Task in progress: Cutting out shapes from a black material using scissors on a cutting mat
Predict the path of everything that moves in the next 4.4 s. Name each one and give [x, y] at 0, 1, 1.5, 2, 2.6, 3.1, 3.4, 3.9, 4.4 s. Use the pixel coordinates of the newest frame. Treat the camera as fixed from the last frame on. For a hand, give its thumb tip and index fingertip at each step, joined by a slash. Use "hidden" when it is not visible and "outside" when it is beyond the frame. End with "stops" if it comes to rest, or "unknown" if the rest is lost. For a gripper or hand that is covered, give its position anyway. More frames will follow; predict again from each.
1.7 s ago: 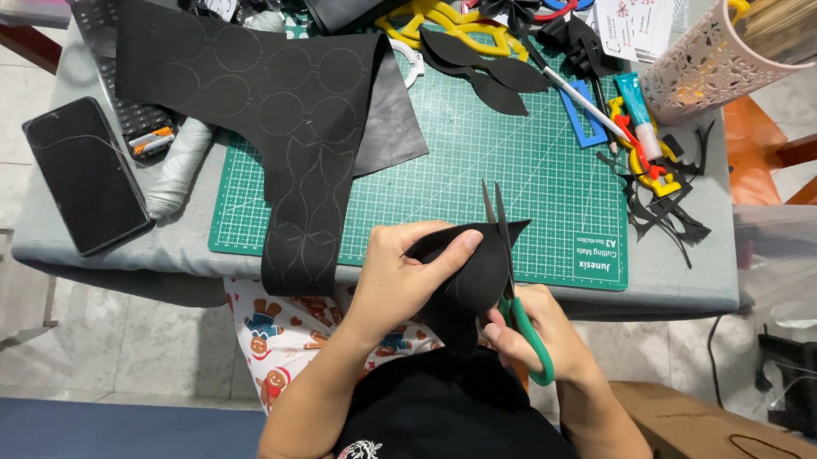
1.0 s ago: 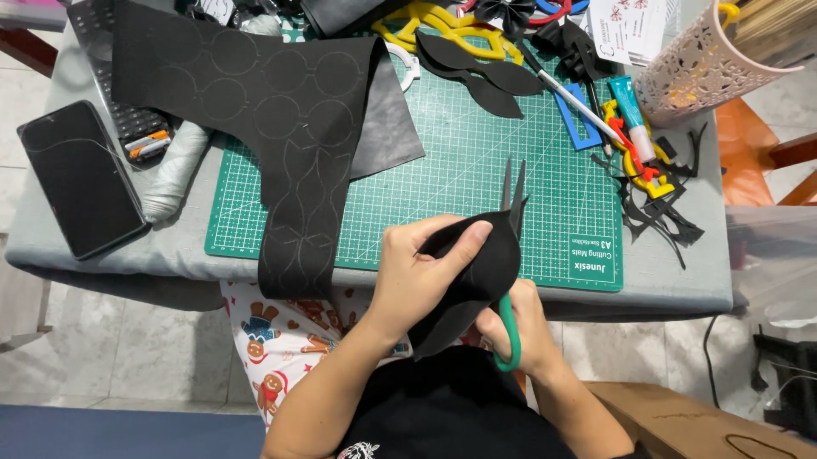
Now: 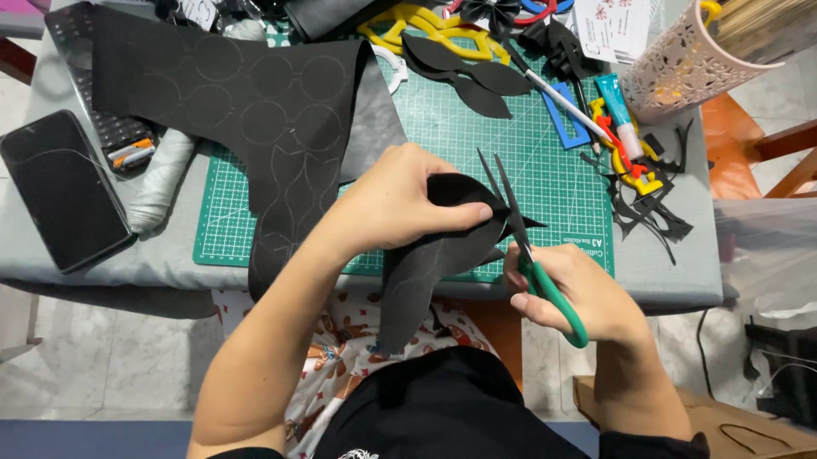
green-handled scissors: [523, 245] [548, 220] [471, 158] [667, 173] [592, 172] [560, 226] [499, 319] [467, 288] [474, 289]
small black material piece with traced outlines: [440, 249] [384, 255] [383, 329] [430, 315] [457, 172] [437, 194] [430, 190] [430, 190] [440, 195]
thin black scrap strip: [521, 224] [464, 179] [473, 182] hidden hidden hidden hidden hidden hidden
left hand: [474, 211]/[461, 214] [420, 216]/[404, 223] [393, 289]/[394, 300] [473, 262]/[433, 252] [439, 221]/[433, 269] [442, 243]/[450, 227] [432, 231]/[439, 225] [440, 240]/[437, 247] [443, 246]/[438, 253]
right hand: [510, 297]/[528, 290] [496, 258]/[522, 231] [484, 196]/[497, 191] [593, 223]/[613, 227] [506, 210]/[550, 214] [496, 273]/[521, 268] [506, 387]/[504, 372] [458, 350]/[465, 333] [462, 351]/[474, 335]

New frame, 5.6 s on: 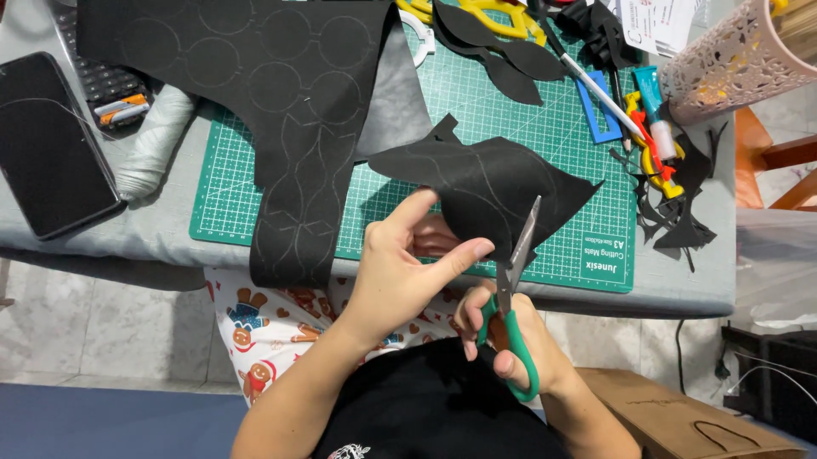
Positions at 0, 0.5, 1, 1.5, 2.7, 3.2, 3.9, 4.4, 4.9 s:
green-handled scissors: [506, 291] [507, 292] [513, 286] [515, 289] [512, 295] [511, 294] [514, 298] [519, 297] [522, 300]
small black material piece with traced outlines: [492, 185] [492, 183] [500, 181] [500, 189] [497, 202] [498, 202] [504, 205] [511, 208] [521, 210]
left hand: [488, 250]/[454, 231] [488, 250]/[438, 238] [495, 242]/[441, 235] [492, 245]/[448, 222] [493, 252]/[419, 234] [496, 258]/[462, 234] [494, 257]/[488, 203] [499, 264]/[442, 232] [497, 259]/[453, 232]
right hand: [503, 366]/[481, 331] [496, 356]/[486, 337] [509, 355]/[486, 327] [506, 352]/[496, 338] [503, 361]/[500, 345] [515, 362]/[497, 342] [519, 363]/[507, 345] [523, 359]/[514, 345] [527, 363]/[521, 345]

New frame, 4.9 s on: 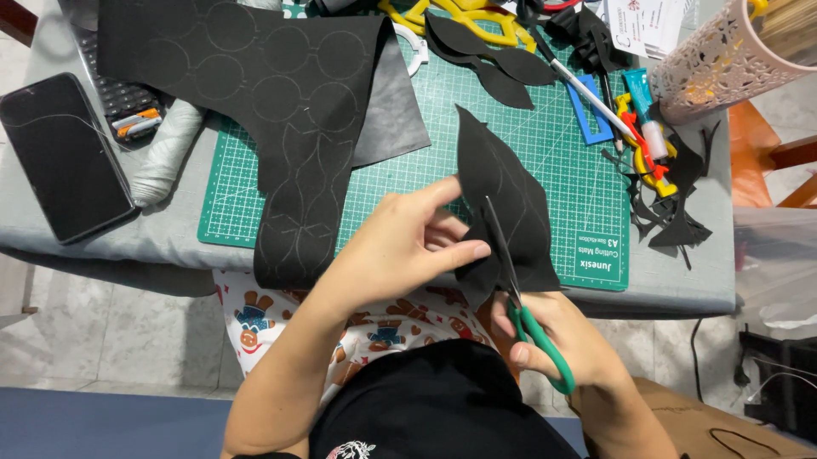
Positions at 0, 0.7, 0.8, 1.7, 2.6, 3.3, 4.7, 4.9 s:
green-handled scissors: [513, 293] [517, 288] [516, 288] [515, 291] [513, 351] [498, 364] [480, 315] [481, 314]
small black material piece with traced outlines: [507, 204] [513, 199] [512, 199] [518, 207] [475, 226] [459, 247] [476, 231] [477, 230]
left hand: [486, 253]/[443, 227] [489, 257]/[491, 217] [489, 258]/[495, 215] [485, 263]/[502, 217] [474, 280]/[431, 210] [452, 294]/[447, 300] [461, 267]/[462, 258] [462, 265]/[462, 265]
right hand: [516, 352]/[514, 338] [516, 350]/[520, 332] [514, 351]/[523, 335] [511, 358]/[521, 328] [488, 360]/[495, 360] [460, 365]/[441, 343] [456, 362]/[465, 354] [455, 357]/[466, 350]

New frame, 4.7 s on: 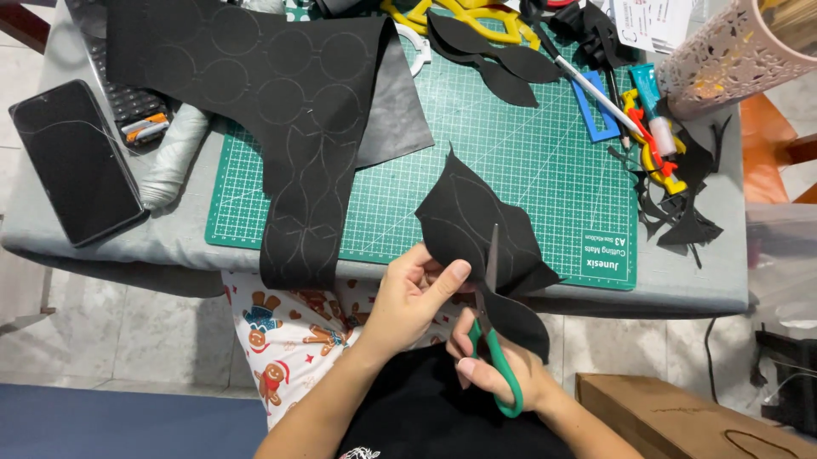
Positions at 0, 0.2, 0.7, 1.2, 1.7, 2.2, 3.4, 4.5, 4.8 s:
green-handled scissors: [484, 316] [485, 316] [487, 314] [494, 311] [496, 309] [497, 306] [497, 304] [499, 306] [491, 310]
small black material piece with traced outlines: [479, 232] [480, 232] [486, 233] [490, 239] [504, 246] [505, 248] [511, 253] [519, 266] [500, 250]
left hand: [464, 268]/[465, 259] [465, 267]/[466, 266] [465, 267]/[470, 262] [468, 269]/[474, 264] [477, 276]/[483, 277] [473, 276]/[478, 275] [471, 260]/[460, 284] [475, 271]/[435, 291] [456, 234]/[449, 253]
right hand: [460, 364]/[470, 356] [458, 359]/[470, 352] [463, 357]/[473, 351] [470, 356]/[481, 352] [477, 358]/[487, 350] [475, 353]/[498, 358] [474, 358]/[474, 345] [478, 355]/[478, 343] [460, 365]/[478, 361]

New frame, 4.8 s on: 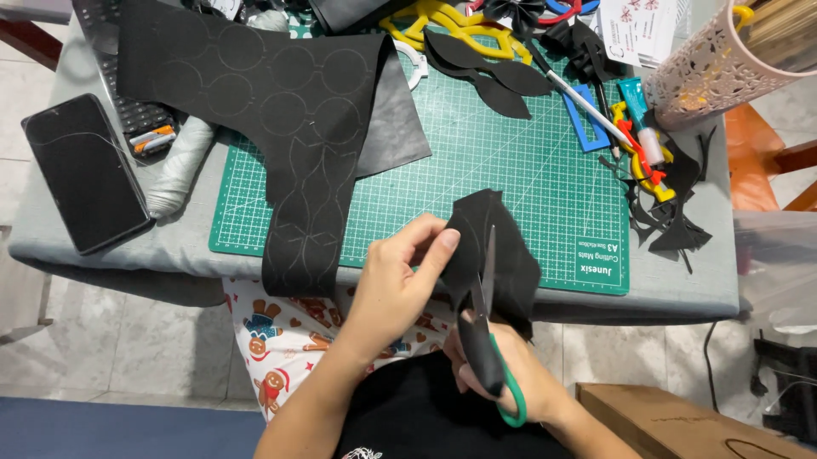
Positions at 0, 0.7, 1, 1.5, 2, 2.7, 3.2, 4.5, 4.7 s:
green-handled scissors: [488, 312] [493, 308] [492, 308] [497, 309] [499, 309] [495, 308] [497, 298] [538, 213] [565, 202]
small black material piece with traced outlines: [495, 252] [510, 267] [509, 271] [508, 271] [511, 278] [511, 270] [513, 264] [481, 227] [481, 216]
black bow-shaped cutout: hidden hidden hidden hidden hidden hidden hidden [479, 188] [470, 128]
left hand: [453, 237]/[446, 257] [472, 262]/[453, 285] [471, 264]/[453, 285] [472, 257]/[456, 285] [478, 268]/[463, 293] [482, 268]/[456, 296] [483, 265]/[470, 291] [496, 164]/[491, 169] [486, 96]/[481, 104]
right hand: [457, 366]/[475, 363] [468, 358]/[478, 352] [471, 358]/[482, 356] [477, 356]/[490, 357] [483, 356]/[496, 351] [466, 348]/[478, 350] [464, 340]/[473, 347] [522, 257]/[539, 264] [534, 239]/[569, 255]

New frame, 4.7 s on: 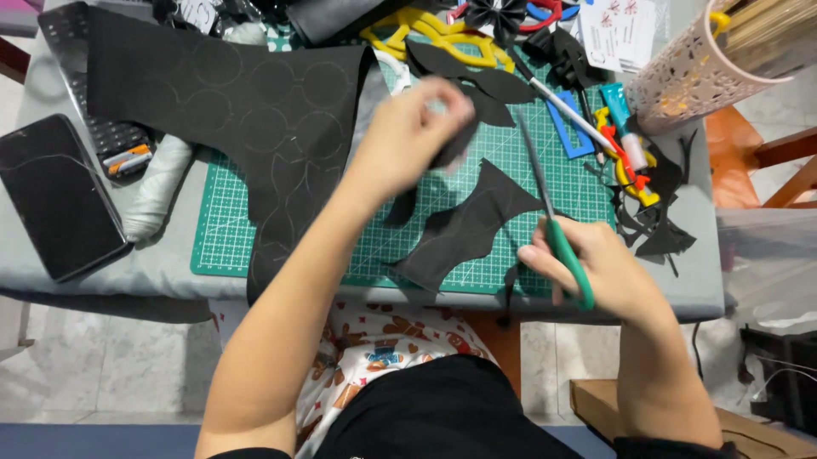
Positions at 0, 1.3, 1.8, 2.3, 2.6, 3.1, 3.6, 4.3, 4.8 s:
green-handled scissors: [550, 214] [500, 301] [572, 276] [505, 350] [505, 334] [506, 332] [509, 332] [519, 332] [517, 329]
small black material piece with traced outlines: [467, 229] [472, 240] [471, 244] [484, 228] [488, 231] [487, 232] [490, 232] [477, 236] [473, 237]
black bow-shaped cutout: [453, 143] [468, 92] stops
left hand: [468, 112]/[464, 118] [439, 304]/[402, 298] [465, 306]/[466, 320] [495, 272]/[451, 297] [495, 283]/[456, 309] [496, 286]/[457, 315] [498, 266]/[471, 271] [506, 289]/[480, 263] [499, 286]/[474, 252]
right hand: [521, 252]/[557, 267] [458, 319]/[482, 324] [510, 308]/[531, 306] [499, 401]/[485, 382] [493, 385]/[484, 369] [490, 384]/[489, 372] [491, 381]/[492, 374] [511, 390]/[492, 368] [506, 379]/[499, 371]

